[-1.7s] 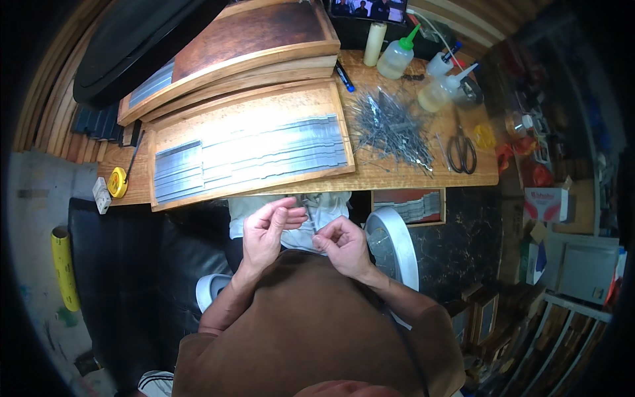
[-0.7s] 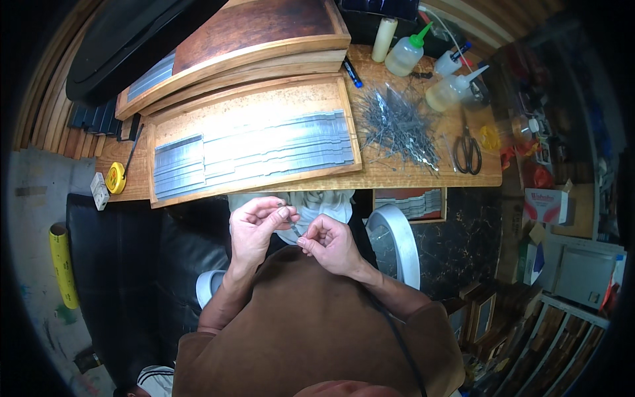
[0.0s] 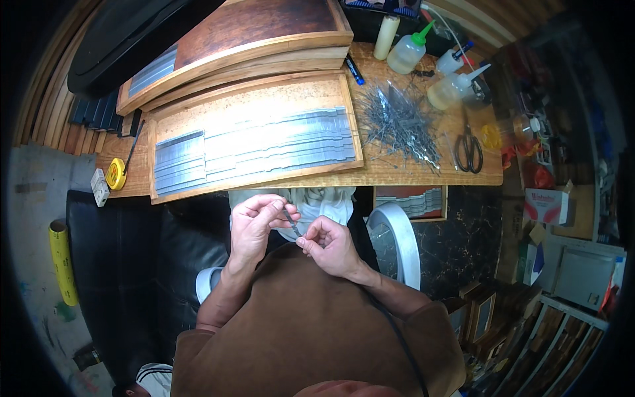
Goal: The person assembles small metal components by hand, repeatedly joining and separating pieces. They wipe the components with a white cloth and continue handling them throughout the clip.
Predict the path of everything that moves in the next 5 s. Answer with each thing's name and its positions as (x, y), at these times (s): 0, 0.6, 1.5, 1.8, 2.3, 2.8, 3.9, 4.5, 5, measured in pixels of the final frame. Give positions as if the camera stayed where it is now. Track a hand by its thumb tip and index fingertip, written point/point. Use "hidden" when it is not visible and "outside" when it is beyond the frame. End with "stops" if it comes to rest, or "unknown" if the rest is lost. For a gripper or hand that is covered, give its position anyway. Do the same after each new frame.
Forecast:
thin bundle of metal strips: (292, 222) (299, 213) (298, 224) (297, 217) (292, 241) (292, 241) (293, 243) (270, 157) hidden
left hand: (278, 204)/(283, 200) (299, 214)/(298, 204) (298, 217)/(299, 212) (296, 207)/(301, 206) (290, 228)/(297, 225) unknown
right hand: (299, 240)/(308, 238) (303, 240)/(313, 238) (305, 231)/(310, 229) (295, 198)/(290, 195) (291, 221)/(285, 214) (290, 223)/(284, 217) (284, 217)/(283, 206) (273, 123)/(272, 114) (263, 5)/(268, 1)

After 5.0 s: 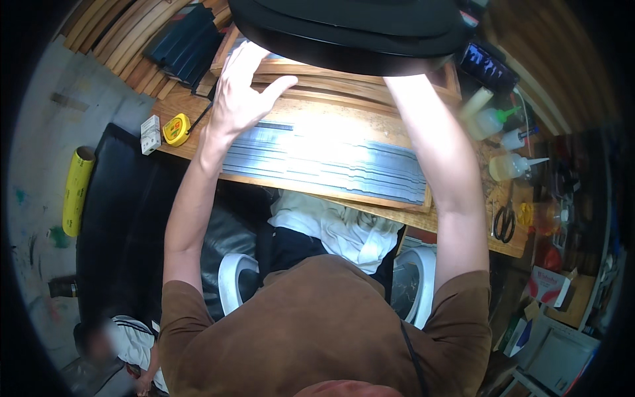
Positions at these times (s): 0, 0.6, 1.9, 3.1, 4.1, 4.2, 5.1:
white cloth: (335, 226) (335, 226) (336, 228) (338, 230) (338, 229) (339, 231) (381, 237)
left hand: (297, 83)/(280, 55) (305, 81)/(293, 59) (327, 225)/(318, 194) (331, 217)/(331, 206) (333, 206)/(318, 210) (332, 214)/(314, 217) (305, 188)/(298, 175)
right hand: (392, 29)/(396, 27) (332, 47)/(338, 44) (330, 230)/(348, 200) (347, 227)/(353, 206) (350, 210)/(353, 204) (348, 216)/(354, 208) (290, 121)/(297, 117)

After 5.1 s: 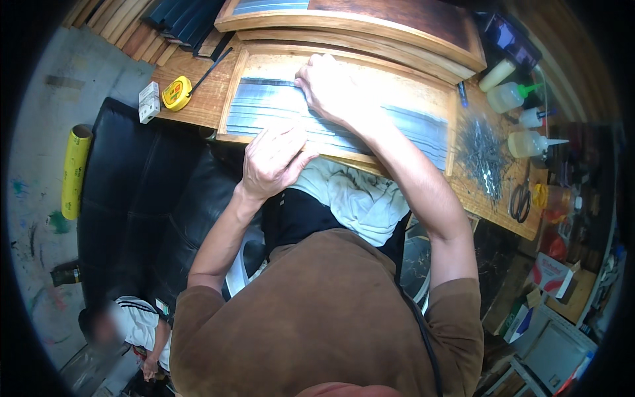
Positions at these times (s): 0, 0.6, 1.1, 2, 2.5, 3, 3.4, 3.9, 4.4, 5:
wide stack of metal strips: (270, 81) (295, 115) (308, 149) (372, 202) (368, 210) (366, 218) (364, 217) (370, 218) (368, 222) (364, 229)
left hand: (315, 151)/(307, 136) (290, 101)/(287, 79) (310, 144)/(316, 135) (371, 216)/(377, 205) (371, 207)/(374, 204) (372, 215)/(374, 213) (372, 215)/(374, 211) (380, 216)/(382, 195) (379, 217)/(382, 206) (370, 227)/(375, 224)
right hand: (297, 81)/(304, 77) (287, 82)/(298, 86) (323, 205)/(321, 197) (357, 231)/(358, 224) (362, 245)/(364, 234) (553, 321)/(512, 351) (556, 311)/(499, 344) (474, 213)/(435, 230) (451, 210)/(425, 213) (365, 212)/(364, 201)

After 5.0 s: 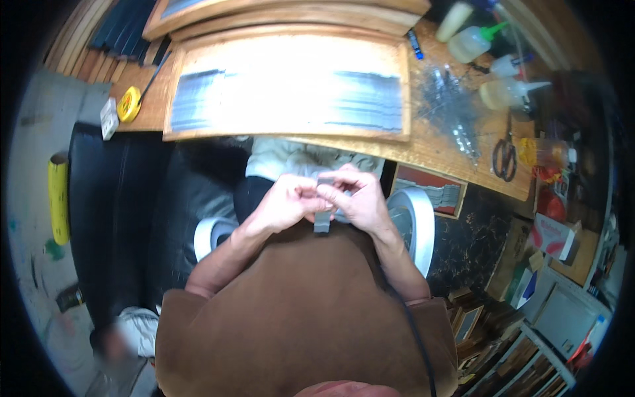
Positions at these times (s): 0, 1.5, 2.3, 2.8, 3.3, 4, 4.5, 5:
wide stack of metal strips: (323, 206) (321, 190) (320, 196) (319, 185) (321, 193) (322, 191) (319, 185) (324, 203)
white cloth: (313, 161) (330, 177) (322, 178) (323, 178) (322, 179) (321, 177) (322, 176) (315, 175)
left hand: (329, 203)/(335, 200) (327, 197)/(329, 191) (325, 203)/(330, 195) (320, 201)/(325, 194) (326, 204)/(330, 198) (328, 201)/(333, 192) (324, 197)/(329, 189) (323, 216)/(328, 209)
right hand: (320, 187)/(319, 176) (333, 187)/(335, 169) (325, 180)/(325, 176) (329, 177)/(331, 159) (325, 179)/(327, 171) (323, 180)/(327, 168) (327, 178)/(329, 160) (328, 164)/(331, 160)

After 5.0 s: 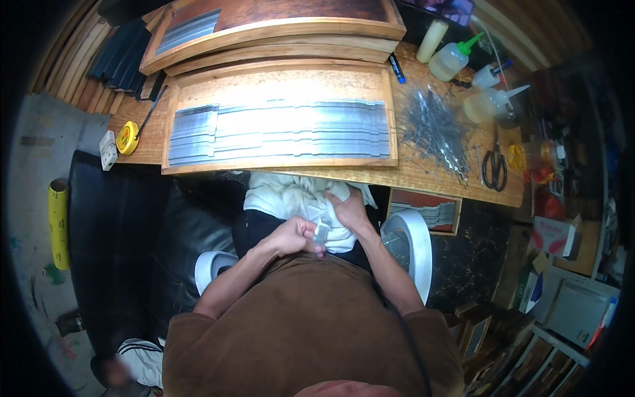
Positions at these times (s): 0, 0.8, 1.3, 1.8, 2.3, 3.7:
wide stack of metal strips: (321, 232) (299, 201) (298, 202) (301, 204) stops
left hand: (321, 245)/(326, 238) (304, 198)/(308, 195) (302, 199)/(303, 194) (302, 198)/(305, 196) stops
right hand: (324, 194)/(327, 190) (314, 213)/(323, 200) (309, 219)/(320, 208) (314, 206)/(325, 197) (322, 212)/(331, 192) (317, 210)/(322, 198)

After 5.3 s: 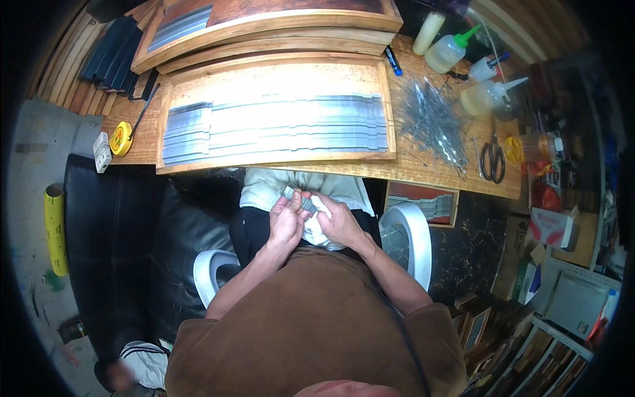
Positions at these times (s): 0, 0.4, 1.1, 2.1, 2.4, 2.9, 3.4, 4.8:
right hand: (319, 212)/(314, 195) (313, 203)/(321, 189) (315, 209)/(312, 194) (318, 209)/(321, 195) (318, 209)/(320, 197) (318, 209)/(320, 199) (324, 204)/(323, 191) (352, 203)/(365, 189)

